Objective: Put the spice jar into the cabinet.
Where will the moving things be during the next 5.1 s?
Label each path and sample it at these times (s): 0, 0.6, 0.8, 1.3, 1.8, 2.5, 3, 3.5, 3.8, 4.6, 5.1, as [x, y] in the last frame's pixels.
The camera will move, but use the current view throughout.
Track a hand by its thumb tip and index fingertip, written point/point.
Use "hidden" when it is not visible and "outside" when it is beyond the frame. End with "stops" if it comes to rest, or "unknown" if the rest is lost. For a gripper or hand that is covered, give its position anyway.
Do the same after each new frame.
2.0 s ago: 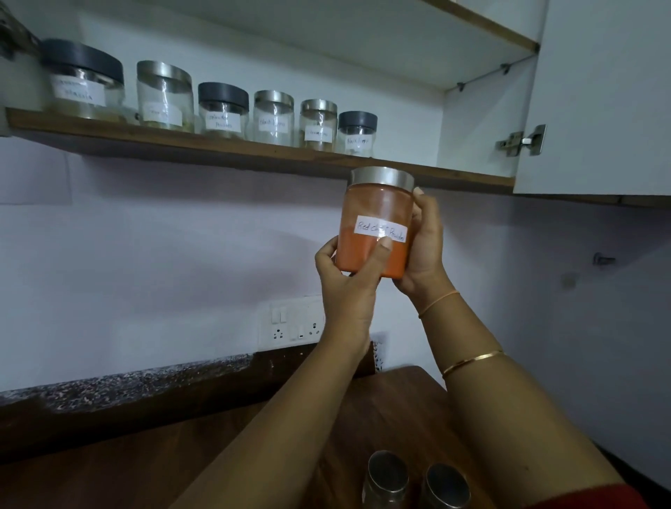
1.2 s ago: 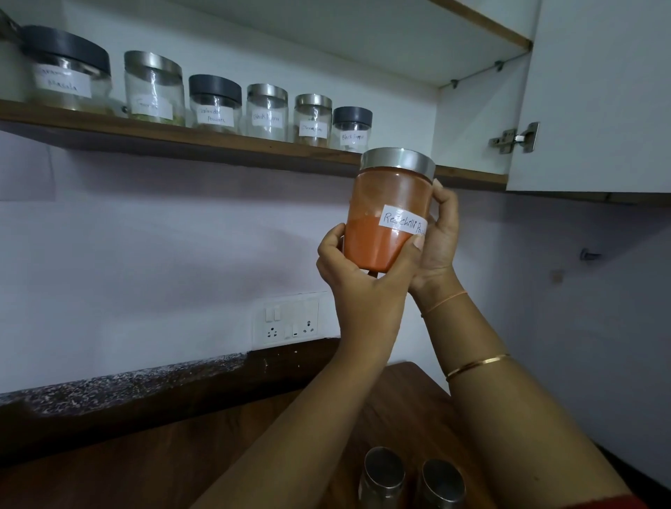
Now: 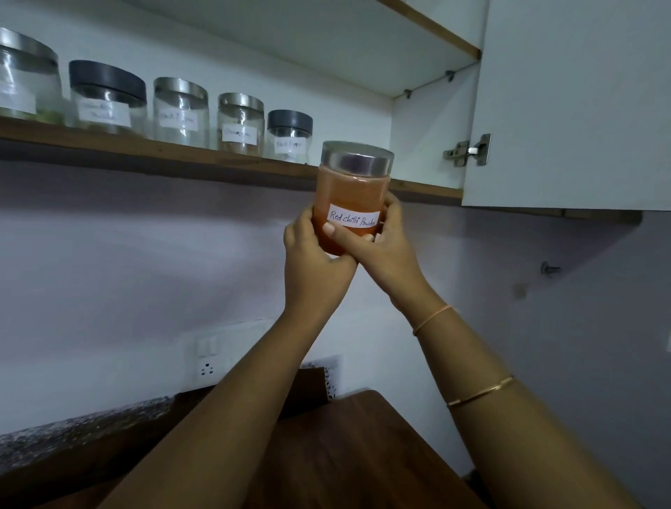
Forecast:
red chilli powder jar: [351, 199] [376, 136] [365, 128] [341, 140] [332, 145] stops
cinnamon jar with steel lid: outside outside outside outside outside outside outside outside outside outside [292, 414]
left hand: [360, 231]/[322, 200] [353, 186]/[332, 147] [331, 184]/[326, 167] [327, 177]/[322, 166] [327, 176]/[321, 165] [329, 182]/[322, 168] [336, 193]/[327, 160] [337, 327]/[323, 295] [324, 447]/[309, 412] outside [235, 406]/[278, 408]
right hand: [325, 224]/[366, 187] [364, 149]/[393, 129] [355, 141]/[379, 127] [333, 153]/[338, 154] [323, 160]/[334, 164] [336, 179]/[339, 179] [347, 173]/[349, 181] [352, 322]/[359, 292] [342, 424]/[344, 387] outside/[321, 508] [306, 390]/[301, 369]

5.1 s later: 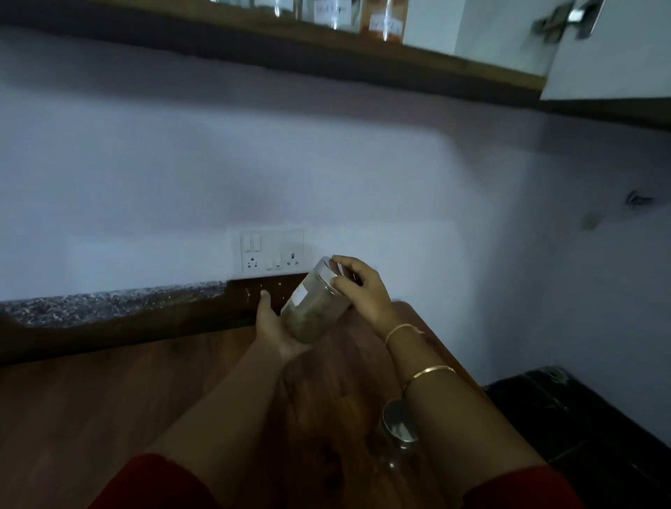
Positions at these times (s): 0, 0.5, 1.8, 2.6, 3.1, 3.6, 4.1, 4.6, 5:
cinnamon jar with steel lid: [318, 300] [317, 199] [248, 89] [390, 139] [458, 60] outside [473, 3] [452, 17] [433, 20]
left hand: [268, 288]/[307, 296] [276, 200]/[300, 197] [284, 150]/[238, 129] [404, 177]/[358, 149] [444, 117]/[401, 72] [442, 63]/[425, 13] [421, 69]/[409, 49] [421, 62]/[407, 42] [419, 61]/[409, 38]
right hand: [331, 280]/[329, 264] [337, 159]/[382, 138] outside/[269, 19] [392, 75]/[409, 56] [425, 99]/[457, 62] [472, 22]/[502, 1] [450, 30]/[451, 40] [427, 42]/[440, 49] [414, 46]/[419, 47]

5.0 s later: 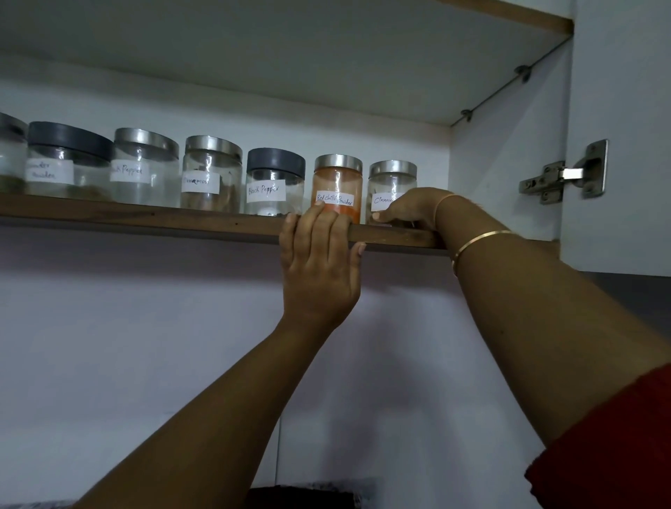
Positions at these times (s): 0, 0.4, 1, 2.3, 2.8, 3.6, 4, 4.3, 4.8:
cloves jar with steel lid: hidden hidden hidden hidden hidden outside outside [177, 473] [71, 420]
left hand: [354, 238]/[338, 215] [355, 239]/[340, 214] [350, 258]/[337, 226] outside outside outside [259, 462]/[302, 478] [278, 402]/[278, 395] [286, 383]/[184, 330]
right hand: [371, 217]/[385, 216] [378, 226]/[386, 225] [403, 216]/[406, 219] outside outside outside [322, 428]/[346, 388] [343, 339]/[324, 337] [310, 280]/[253, 290]

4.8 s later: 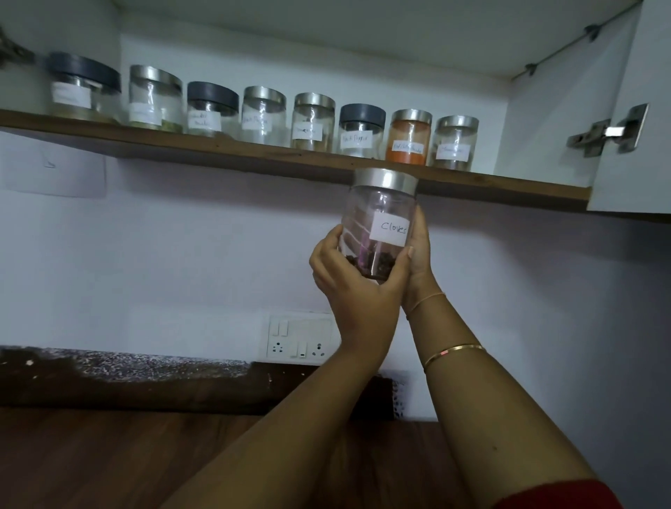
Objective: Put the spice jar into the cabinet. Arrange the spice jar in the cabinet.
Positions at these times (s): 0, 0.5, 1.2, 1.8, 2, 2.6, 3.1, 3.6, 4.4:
cloves jar with steel lid: [377, 225] [382, 223] [450, 216] [552, 144] [546, 138] [513, 145] [501, 149] [499, 152] [499, 146]
left hand: [408, 250]/[340, 225] [412, 245]/[348, 221] [450, 240]/[421, 217] [485, 196]/[472, 167] [480, 191]/[470, 174] [483, 186]/[469, 168] [486, 184]/[474, 167] [480, 187]/[470, 171] [464, 183]/[459, 184]
right hand: [405, 203]/[368, 208] [412, 195]/[371, 198] [428, 217]/[457, 195] [526, 144]/[566, 126] [527, 140]/[564, 120] [497, 145]/[515, 144] [486, 155]/[498, 152] [484, 172]/[496, 175] [481, 158]/[484, 167]

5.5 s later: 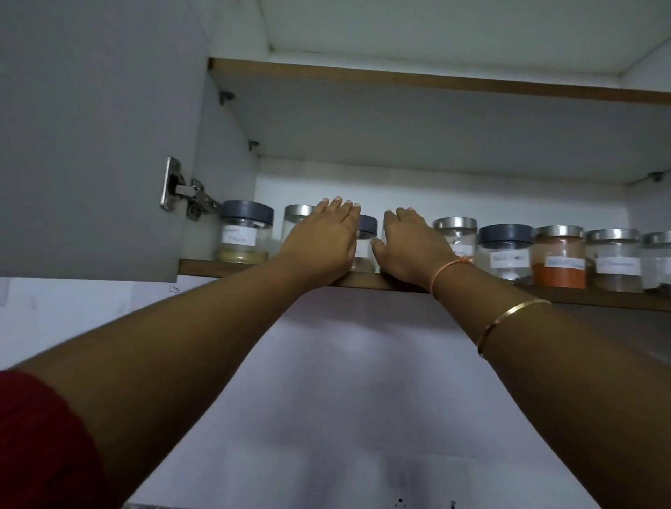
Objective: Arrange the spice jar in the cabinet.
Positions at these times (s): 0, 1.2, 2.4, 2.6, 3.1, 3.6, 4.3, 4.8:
masala jar with grey lid: [244, 233] [251, 243] [263, 237] stops
fennel jar with steel lid: [298, 220] [293, 241] [306, 258] stops
coriander powder jar with grey lid: [364, 244] [364, 244] [364, 244] [364, 244] [364, 244] [350, 248] [340, 250] [339, 252]
black pepper jar with steel lid: [397, 245] [397, 245] [397, 245] [397, 245] [397, 245] [400, 249] [382, 251] [378, 253]
left hand: [353, 227]/[355, 197] [268, 233]/[259, 208] [280, 225]/[281, 185] [288, 217]/[290, 185] [346, 200]/[344, 188] [355, 215]/[349, 218] [339, 220]/[340, 222] [339, 222]/[336, 225]
right hand: [375, 236]/[387, 221] [284, 220]/[296, 215] [283, 221]/[285, 193] [302, 201]/[300, 187] [380, 199]/[378, 188] [387, 220]/[397, 218] [377, 225]/[383, 222] [373, 231]/[376, 228]

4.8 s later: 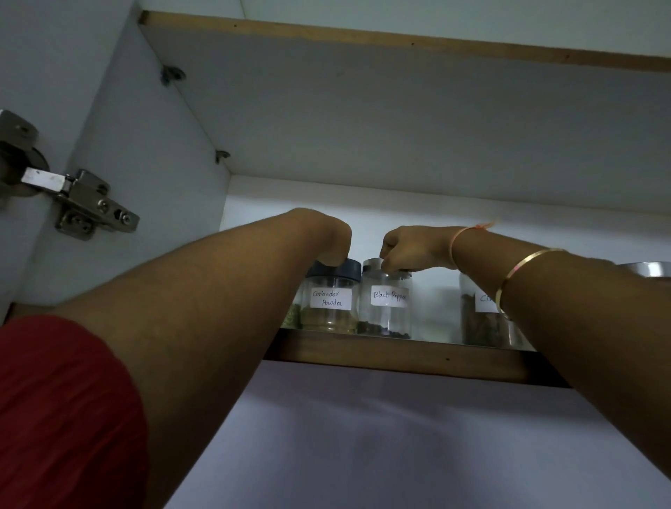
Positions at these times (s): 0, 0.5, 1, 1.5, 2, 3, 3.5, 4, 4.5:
cinnamon jar with steel lid: [486, 315] [486, 315] [486, 315] [486, 315] [506, 301] [460, 304] [448, 306] [453, 310] [453, 310]
black pepper jar with grey lid: [569, 320] [569, 320] [569, 320] [569, 320] [569, 320] [524, 312] [510, 312] stops
left hand: [332, 255]/[328, 260] [327, 262]/[325, 266] [357, 246]/[363, 228] [433, 234]/[443, 217] [508, 248]/[503, 230] [459, 256]/[449, 256] [435, 264]/[424, 269] [479, 275]/[463, 236] [535, 265]/[515, 229]
right hand: [380, 268]/[383, 264] [380, 265]/[384, 265] [413, 241]/[405, 230] [522, 230]/[510, 225] [624, 257]/[600, 239] [531, 290]/[517, 292] [517, 288]/[499, 281] [516, 284]/[499, 247] [563, 275]/[537, 236]

